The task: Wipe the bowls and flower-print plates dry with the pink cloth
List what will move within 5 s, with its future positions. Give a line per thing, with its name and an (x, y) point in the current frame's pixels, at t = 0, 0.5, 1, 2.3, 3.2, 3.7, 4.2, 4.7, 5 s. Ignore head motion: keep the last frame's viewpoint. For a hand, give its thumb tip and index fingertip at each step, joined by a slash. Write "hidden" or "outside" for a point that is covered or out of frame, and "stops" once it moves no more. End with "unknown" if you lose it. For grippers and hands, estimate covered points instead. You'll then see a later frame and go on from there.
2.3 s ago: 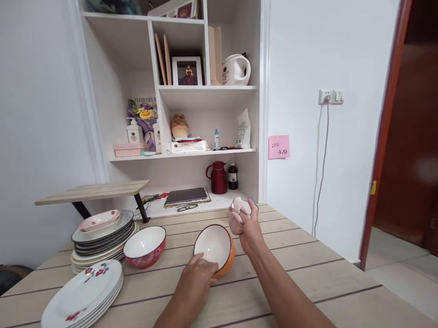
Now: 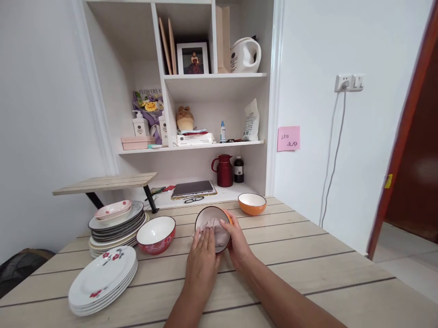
orange bowl with white interior: (214, 230) (202, 236) (214, 227) (217, 238) (221, 239) (210, 229) (210, 229) (210, 232) (221, 238)
pink cloth: (216, 233) (207, 242) (219, 240) (218, 249) (222, 251) (218, 243) (218, 243) (221, 247) (227, 255)
left hand: (212, 252)/(215, 229) (212, 250)/(213, 230) (215, 250)/(225, 234) (217, 252)/(223, 245) (221, 255)/(232, 249) (212, 250)/(223, 238) (211, 251)/(222, 236) (215, 256)/(225, 235) (222, 256)/(235, 249)
right hand: (220, 222)/(222, 212) (210, 227)/(210, 219) (222, 220)/(217, 212) (221, 229)/(222, 210) (229, 233)/(219, 212) (228, 222)/(223, 200) (221, 220)/(223, 202) (219, 226)/(214, 209) (228, 230)/(217, 212)

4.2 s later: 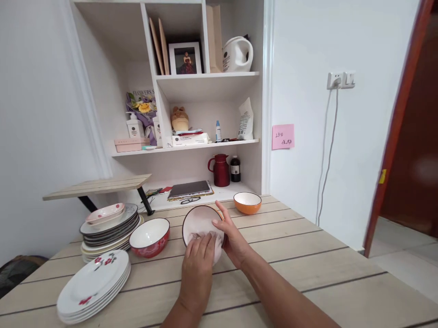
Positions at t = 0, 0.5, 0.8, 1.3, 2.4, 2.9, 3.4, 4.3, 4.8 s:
orange bowl with white interior: (203, 231) (204, 233) (214, 240) (199, 232) (211, 235) (197, 228) stops
pink cloth: (212, 244) (215, 248) (221, 256) (211, 247) (215, 249) (208, 244) (207, 247) stops
left hand: (204, 253)/(216, 237) (210, 258)/(219, 236) (216, 258)/(229, 249) (206, 251)/(212, 240) (209, 252)/(218, 244) (198, 249)/(209, 234) (196, 255)/(210, 233) stops
right hand: (214, 221)/(217, 203) (212, 227)/(208, 210) (221, 230)/(210, 212) (213, 228)/(210, 208) (222, 219)/(216, 204) (206, 233)/(207, 211) (205, 233)/(206, 212) (202, 236)/(206, 210) (202, 236)/(205, 215)

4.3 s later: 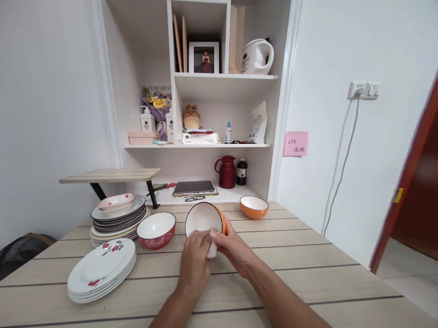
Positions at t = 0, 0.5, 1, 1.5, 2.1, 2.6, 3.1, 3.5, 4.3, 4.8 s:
orange bowl with white interior: (205, 226) (206, 227) (204, 227) (205, 227) (204, 227) (205, 227) (200, 235) (203, 233) (214, 235) (204, 229)
left hand: (203, 251)/(218, 233) (202, 253)/(218, 235) (200, 255)/(215, 236) (201, 255)/(215, 236) (200, 255)/(215, 236) (202, 255)/(216, 236) (217, 250)/(217, 237) (217, 254)/(222, 234) (217, 256)/(228, 248) (213, 247)/(220, 233)
right hand: (212, 233)/(214, 209) (211, 233)/(213, 213) (217, 225)/(212, 215) (216, 229)/(212, 217) (217, 226)/(212, 215) (216, 227)/(212, 215) (212, 232)/(210, 219) (218, 225)/(211, 217) (225, 222)/(217, 224) (216, 228)/(219, 207)

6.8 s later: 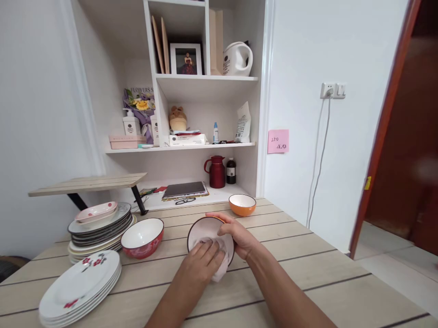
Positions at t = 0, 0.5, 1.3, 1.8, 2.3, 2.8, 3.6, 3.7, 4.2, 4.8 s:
orange bowl with white interior: (211, 241) (207, 237) (204, 236) (212, 242) (189, 233) (209, 235) (204, 236) (203, 236) (207, 237) (195, 230)
pink cloth: (217, 255) (215, 253) (215, 251) (219, 256) (201, 245) (216, 249) (207, 243) (206, 243) (211, 248) (197, 242)
left hand: (215, 262)/(225, 252) (210, 259)/(220, 248) (209, 256)/(219, 243) (214, 260)/(224, 251) (200, 249)/(204, 237) (209, 256)/(222, 244) (205, 261)/(215, 243) (205, 260)/(215, 244) (210, 258)/(222, 249) (198, 252)/(207, 237)
right hand: (221, 236)/(208, 215) (219, 221)/(211, 206) (213, 232)/(208, 211) (219, 235)/(211, 217) (203, 230)/(203, 212) (219, 229)/(210, 211) (213, 230)/(209, 211) (212, 230)/(209, 212) (215, 227)/(210, 213) (204, 239)/(208, 208)

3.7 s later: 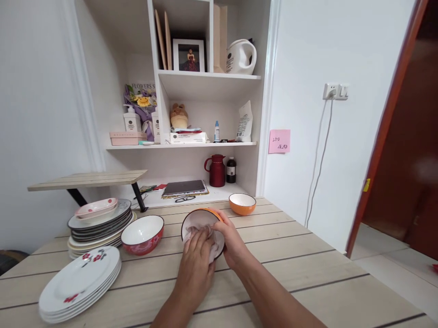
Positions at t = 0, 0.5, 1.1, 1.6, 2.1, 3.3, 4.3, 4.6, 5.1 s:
orange bowl with white interior: (203, 233) (207, 234) (195, 228) (203, 233) (206, 237) (207, 237) (213, 239) (209, 239) (199, 236)
pink cloth: (206, 241) (211, 245) (197, 240) (209, 244) (204, 242) (208, 247) (215, 250) (210, 249) (210, 244)
left hand: (205, 258)/(215, 242) (210, 255)/(222, 247) (198, 249)/(207, 235) (209, 252)/(220, 242) (208, 255)/(216, 247) (210, 255)/(219, 246) (217, 259)/(227, 251) (213, 258)/(221, 248) (211, 254)/(217, 240)
right hand: (212, 228)/(209, 210) (215, 225)/(210, 211) (204, 236)/(208, 206) (213, 228)/(207, 209) (214, 229)/(213, 204) (216, 230)/(212, 206) (221, 228)/(210, 214) (216, 230)/(211, 209) (209, 226)/(205, 212)

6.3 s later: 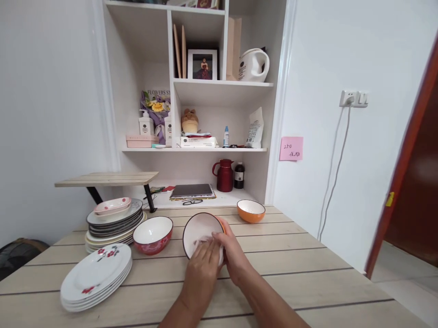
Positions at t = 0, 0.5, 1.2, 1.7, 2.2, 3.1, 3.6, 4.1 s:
orange bowl with white interior: (205, 238) (224, 244) (210, 237) (220, 243) (202, 238) (203, 236) (226, 246) (206, 235)
pink cloth: (212, 249) (224, 254) (219, 249) (219, 253) (212, 250) (211, 248) (228, 258) (213, 246)
left hand: (215, 257)/(220, 243) (225, 266)/(235, 256) (217, 260)/(227, 246) (220, 264)/(230, 254) (213, 257)/(219, 243) (210, 256)/(217, 241) (226, 265)/(236, 256) (208, 256)/(219, 242)
right hand: (214, 233)/(214, 217) (233, 236)/(224, 218) (222, 233)/(218, 214) (230, 231)/(225, 209) (214, 232)/(213, 217) (213, 230)/(215, 215) (232, 236)/(223, 216) (224, 229)/(217, 212)

